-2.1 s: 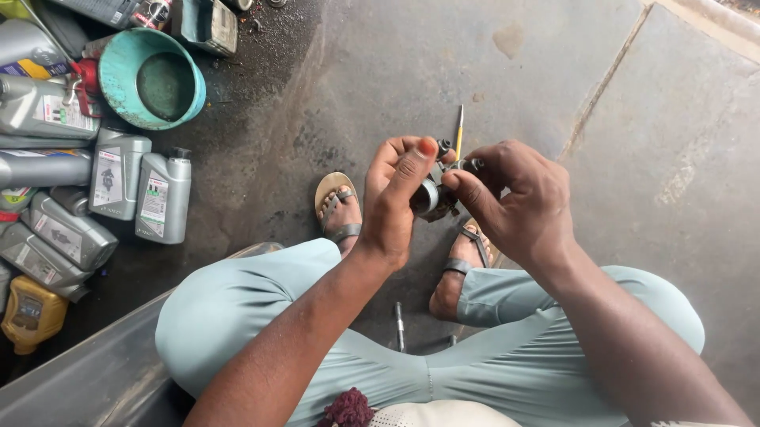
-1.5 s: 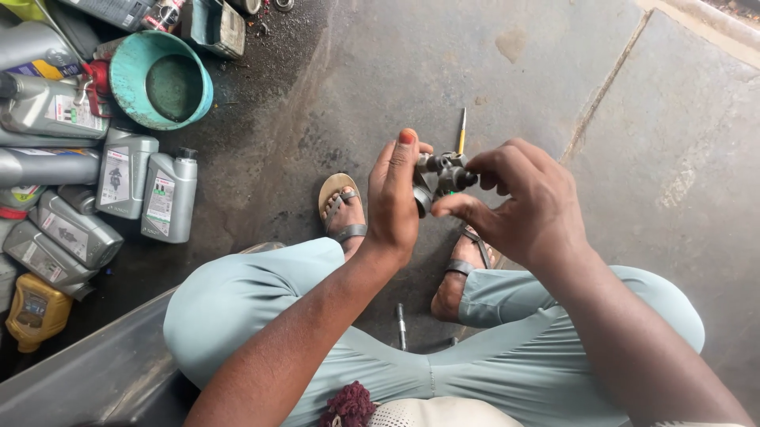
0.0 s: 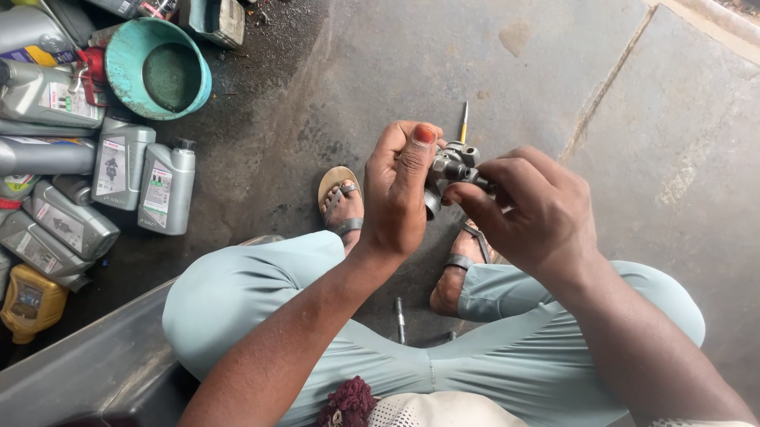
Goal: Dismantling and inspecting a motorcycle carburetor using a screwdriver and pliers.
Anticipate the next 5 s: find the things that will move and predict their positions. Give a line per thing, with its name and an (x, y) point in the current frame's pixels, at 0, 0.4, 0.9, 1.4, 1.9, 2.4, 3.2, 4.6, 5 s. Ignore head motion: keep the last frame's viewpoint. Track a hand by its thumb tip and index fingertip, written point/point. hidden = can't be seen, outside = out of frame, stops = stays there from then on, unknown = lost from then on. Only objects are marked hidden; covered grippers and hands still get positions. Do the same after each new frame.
grey metal carburetor body: (449, 172) (445, 170) (436, 171) (436, 167) (442, 164) (440, 161) (440, 159) (444, 158) (447, 155)
carburetor top cap with spring: (484, 183) (482, 167) (465, 166) (467, 166) (480, 163) (465, 166) (490, 163) hidden hidden
small choke plunger with hex nut: (454, 171) (442, 150) (440, 147) (440, 138) (449, 140) (439, 136) (443, 143) (460, 173) (458, 165)
left hand: (417, 135)/(439, 146) (409, 124)/(442, 136) (411, 119)/(441, 145) (400, 119)/(441, 139) (404, 119)/(439, 137) (398, 119)/(434, 137) (404, 121)/(437, 128) (436, 145)/(435, 136) (443, 138)/(437, 126)
right hand: (457, 200)/(485, 175) (462, 188)/(485, 171) (446, 176)/(467, 156) (453, 179)/(481, 157) (445, 191)/(498, 154) (460, 176)/(459, 169) (472, 174)/(484, 161) (455, 187)/(475, 173) (453, 184)/(468, 175)

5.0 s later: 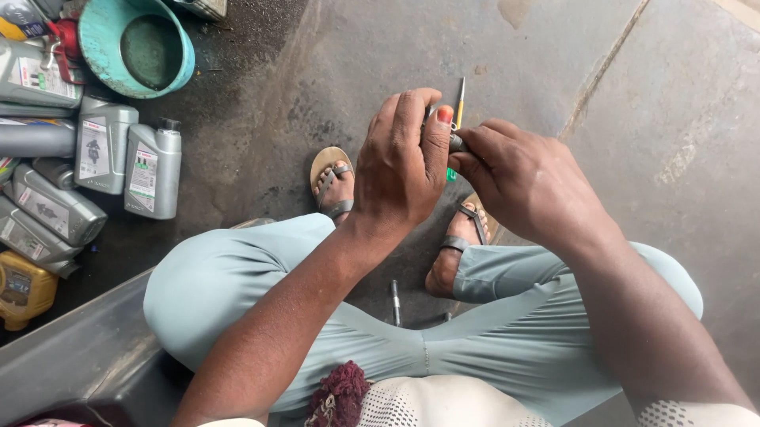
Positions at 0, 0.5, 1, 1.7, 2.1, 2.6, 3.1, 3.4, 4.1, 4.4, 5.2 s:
grey metal carburetor body: (446, 130) (446, 128) (441, 139) (453, 162) (455, 158) (456, 162) (458, 156) (453, 149) (449, 150) (453, 143) (435, 116)
small choke plunger with hex nut: (458, 142) (456, 130) (455, 136) (476, 129) (472, 133) (471, 140) (471, 132) (464, 126) (471, 125) (480, 121) hidden
left hand: (443, 112)/(436, 100) (430, 96)/(431, 101) (422, 99)/(436, 115) (444, 106)/(451, 134) (441, 106)/(446, 135) (443, 112)/(451, 139) (440, 107)/(451, 133) (436, 102)/(445, 127) (441, 104)/(442, 126) (432, 100)/(440, 120) (396, 77)/(427, 79)
right hand: (453, 162)/(469, 153) (453, 151)/(462, 126) (443, 156)/(473, 137) (463, 134)/(488, 130) (465, 137)/(488, 125) (465, 157)/(480, 130) (467, 149)/(483, 121) (460, 142)/(475, 123) (456, 138)/(479, 122) (466, 133)/(481, 119) (533, 62)/(527, 70)

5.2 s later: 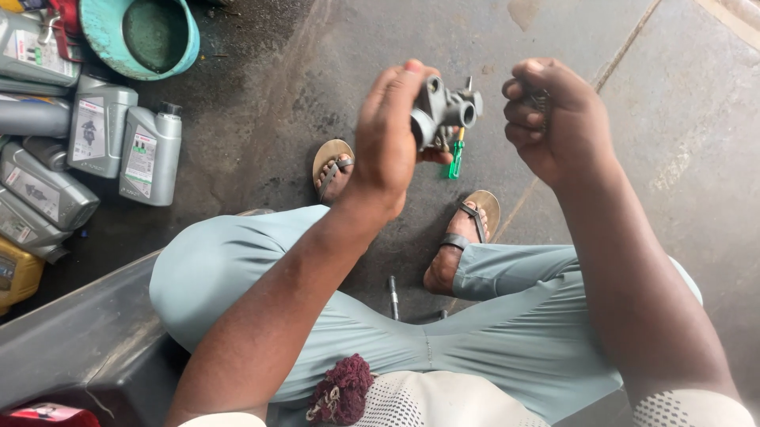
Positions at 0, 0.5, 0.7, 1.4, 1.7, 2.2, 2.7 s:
grey metal carburetor body: (441, 113) (373, 84) (362, 83) (321, 67) (305, 103) (309, 105) (328, 93)
left hand: (405, 71)/(435, 75) (318, 46)/(366, 47) (312, 52)/(353, 43) (248, 41)/(313, 29) (229, 65)/(300, 48) (245, 74)/(309, 61) (280, 75)/(314, 71)
right hand: (538, 65)/(532, 73) (435, 121)/(434, 112) (440, 121)/(434, 109) (390, 134)/(385, 125) (374, 126)/(373, 118) (461, 63)/(464, 55) (360, 217)/(350, 216)

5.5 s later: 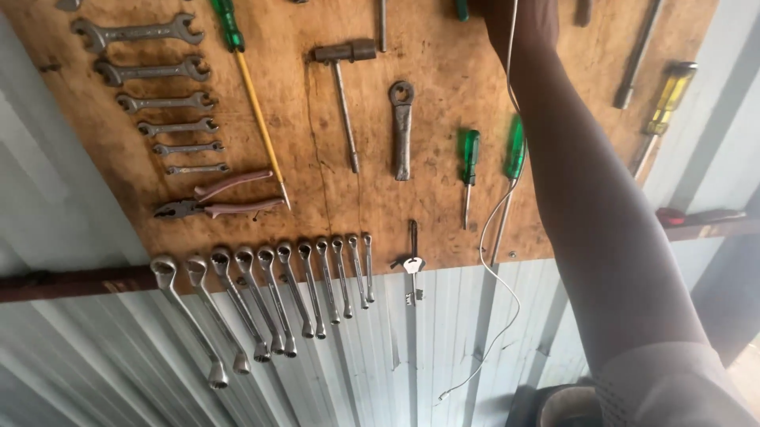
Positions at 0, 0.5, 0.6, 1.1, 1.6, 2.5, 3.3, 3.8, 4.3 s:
teal-handled needle-nose pliers: (462, 9) (567, 211) (588, 252) outside outside outside outside outside outside

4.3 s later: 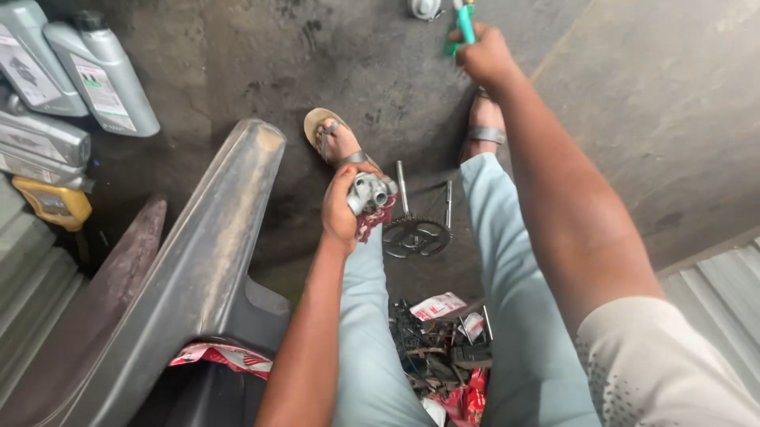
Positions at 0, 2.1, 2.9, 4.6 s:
grey metal carburetor body: (370, 193) (641, 319) (655, 332) (625, 352)
teal-handled needle-nose pliers: (464, 21) (604, 321) (618, 331) (595, 352)
maroon yarn rag: (375, 218) hidden hidden (594, 356)
black backpack: hidden (647, 384) (578, 380) outside
left hand: (351, 174)/(372, 176) (635, 319)/(643, 318) (683, 329)/(635, 327) (644, 351)/(609, 349)
right hand: (458, 63)/(453, 54) (476, 276)/(471, 273) (605, 323)/(574, 326) outside

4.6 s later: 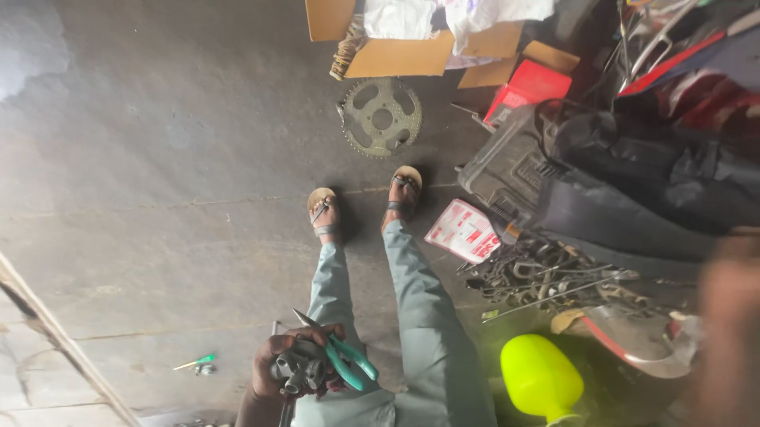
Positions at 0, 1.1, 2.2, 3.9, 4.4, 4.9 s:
grey metal carburetor body: (299, 369) outside outside outside hidden hidden
teal-handled needle-nose pliers: (337, 348) outside outside outside hidden hidden
maroon yarn rag: (332, 382) outside outside outside hidden hidden
sprocket stand with metal legs: (380, 116) (293, 184) outside outside stops
left hand: (283, 338)/(321, 343) outside outside outside unknown
right hand: (672, 251)/(698, 222) (319, 198)/(306, 161) outside outside outside outside

